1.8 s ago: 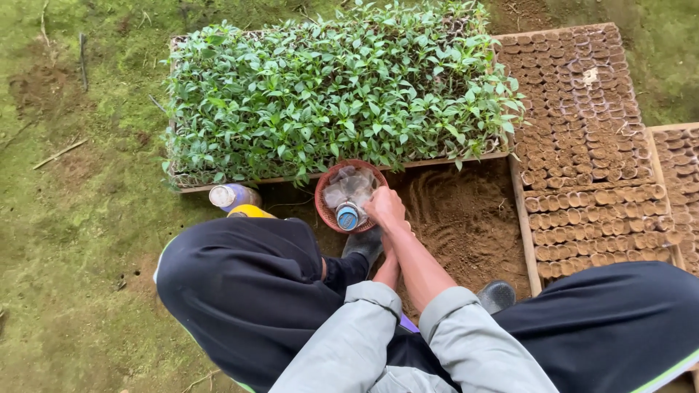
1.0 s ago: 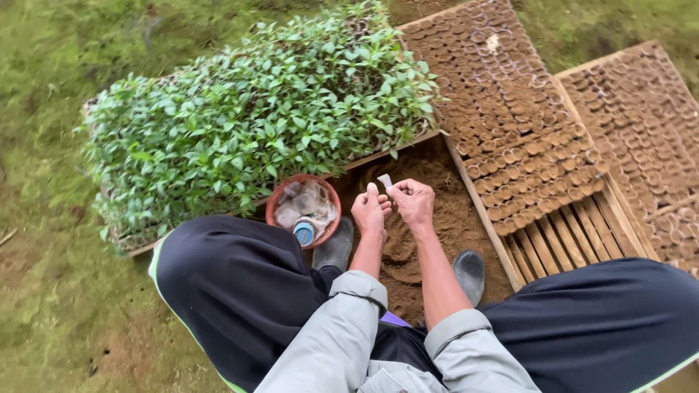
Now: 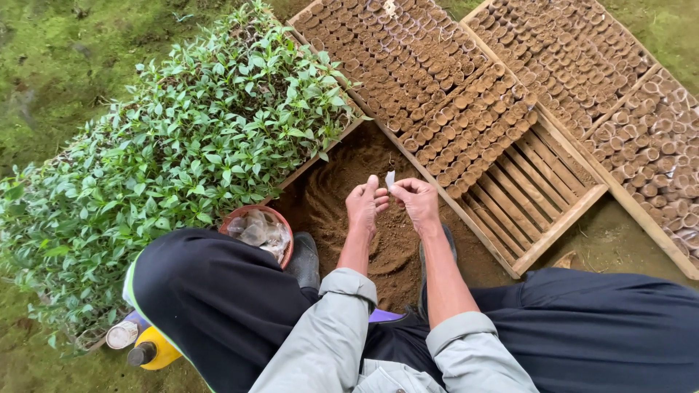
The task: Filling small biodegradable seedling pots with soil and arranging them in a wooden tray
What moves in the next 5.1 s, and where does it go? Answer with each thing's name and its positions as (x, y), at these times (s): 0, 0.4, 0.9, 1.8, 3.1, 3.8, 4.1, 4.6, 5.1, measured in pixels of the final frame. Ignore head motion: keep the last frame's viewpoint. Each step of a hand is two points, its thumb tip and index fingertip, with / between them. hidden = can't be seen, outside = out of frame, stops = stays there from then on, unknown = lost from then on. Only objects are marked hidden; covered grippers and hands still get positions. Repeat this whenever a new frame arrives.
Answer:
small translucent seedling bag: (390, 180) (385, 184) (381, 186) (389, 194) (394, 189) (390, 190) (393, 191) (389, 192) (386, 190)
left hand: (373, 177)/(375, 187) (384, 187)/(382, 189) (369, 183)/(369, 186) (385, 194)/(379, 190) (385, 191)/(386, 185) (389, 197)/(389, 194) (393, 198)/(391, 194) (383, 192)/(380, 193) (386, 198)/(384, 194)

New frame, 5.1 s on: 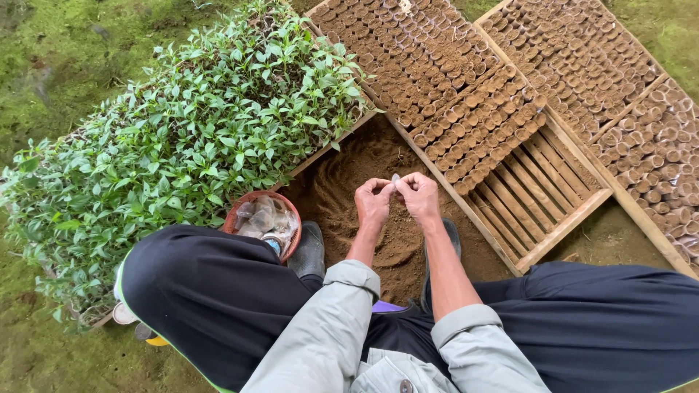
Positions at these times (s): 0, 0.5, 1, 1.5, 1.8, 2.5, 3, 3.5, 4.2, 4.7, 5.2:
small translucent seedling bag: (395, 181) (391, 184) (384, 185) (381, 185) (373, 186) (320, 169) (338, 178) (353, 183) (357, 186) stops
left hand: (394, 189)/(393, 185) (388, 190)/(382, 185) (384, 190)/(384, 189) (379, 187)/(380, 189) (367, 189)/(369, 189) (318, 176)/(319, 174) (333, 182)/(334, 183) (348, 189)/(350, 191) (354, 191)/(357, 192) stops
right hand: (396, 180)/(400, 184) (397, 187)/(398, 186) (391, 188)/(393, 185) (384, 184)/(384, 184) (379, 190)/(377, 188) (320, 196)/(316, 170) (358, 228)/(353, 226) (354, 188)/(358, 193) (365, 180)/(364, 180) (366, 178)/(362, 175) (367, 185)/(361, 178)

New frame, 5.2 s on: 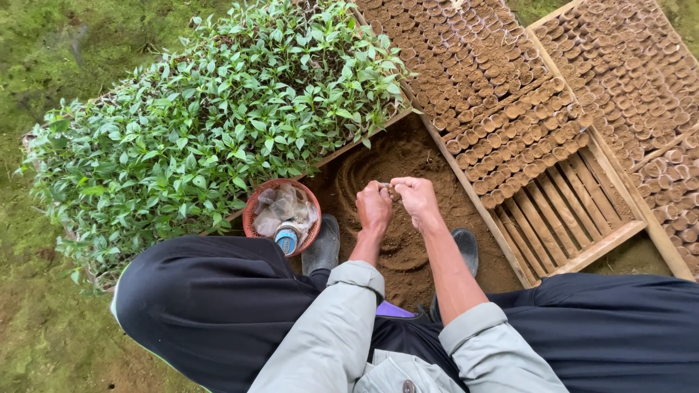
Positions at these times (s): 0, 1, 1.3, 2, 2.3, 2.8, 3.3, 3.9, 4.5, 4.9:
small translucent seedling bag: (387, 190) (393, 192) (384, 194) (369, 187) stops
left hand: (386, 192)/(390, 192) (372, 187)/(382, 196) (379, 188)/(382, 183) (357, 180)/(363, 170) (355, 178)/(362, 170) (358, 175)/(365, 170) stops
right hand: (397, 188)/(391, 180) (397, 193)/(395, 190) (392, 201)/(388, 198) (372, 232)/(392, 226) (378, 237)/(377, 232) (389, 174)/(386, 172) (385, 177)/(380, 171) (384, 179)/(376, 174) (379, 198)/(376, 195) (380, 178)/(384, 184)

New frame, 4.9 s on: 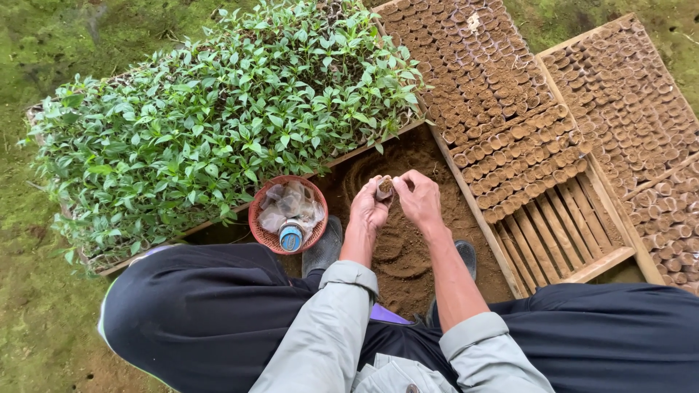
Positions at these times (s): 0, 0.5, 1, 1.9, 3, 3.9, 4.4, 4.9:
small translucent seedling bag: (384, 190) (383, 190) (386, 194) (377, 186) (368, 174) (385, 184) stops
left hand: (372, 177)/(377, 176) (372, 174)/(377, 172) (375, 187)/(380, 179) (367, 178)/(370, 179) (356, 169)/(364, 165) (376, 176)/(380, 172) stops
right hand: (394, 181)/(397, 187) (390, 192)/(392, 190) (400, 193)/(392, 189) (395, 183)/(397, 180) (361, 216)/(360, 211) (412, 181)/(410, 177) (404, 178)/(400, 170) (404, 178)/(398, 170)

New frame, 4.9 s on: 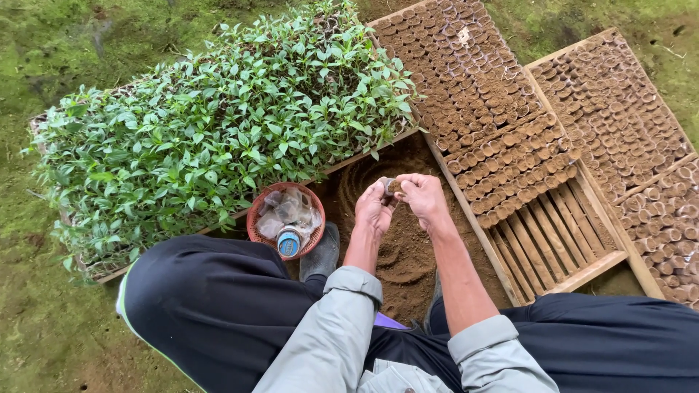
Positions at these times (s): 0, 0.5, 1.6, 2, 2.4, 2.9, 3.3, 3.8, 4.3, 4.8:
left hand: (378, 181)/(382, 177) (390, 182)/(393, 178) (363, 188)/(378, 183) (364, 185)/(375, 184) (366, 181)/(377, 179) stops
right hand: (404, 184)/(397, 176) (396, 181)/(400, 178) (383, 208)/(387, 218) (367, 238)/(368, 242) (400, 200)/(400, 194) (393, 176)/(389, 172) (395, 174)/(394, 168) (396, 178)/(396, 182) (368, 242)/(377, 243) (398, 185)/(397, 179)

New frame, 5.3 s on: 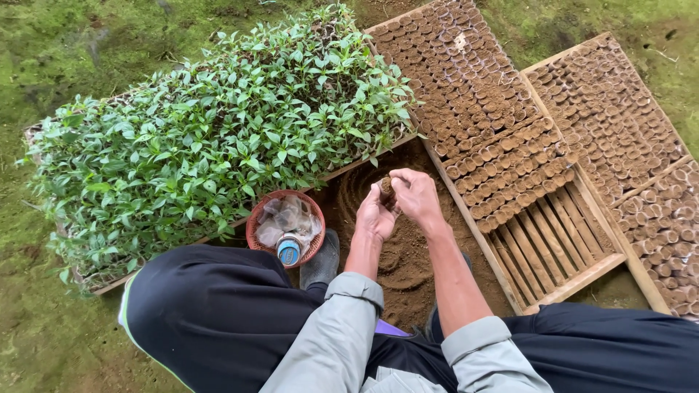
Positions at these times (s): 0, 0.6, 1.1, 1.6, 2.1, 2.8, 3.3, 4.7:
small translucent seedling bag: (387, 192) (390, 192) (393, 195) (406, 199) (410, 197) (422, 203) (455, 206) (543, 204)
left hand: (373, 183)/(382, 184) (375, 184)/(388, 186) (378, 186)/(390, 188) (391, 187)/(404, 187) (398, 185)/(411, 183) (411, 191)/(415, 205) (451, 193)/(453, 204) (454, 227)/(436, 193)
right hand: (393, 182)/(387, 176) (403, 180)/(400, 185) (378, 248)/(384, 255) (422, 194)/(424, 190) (414, 191)/(424, 191) (429, 199)/(429, 195) (466, 199)/(462, 195) (555, 202)/(555, 201)

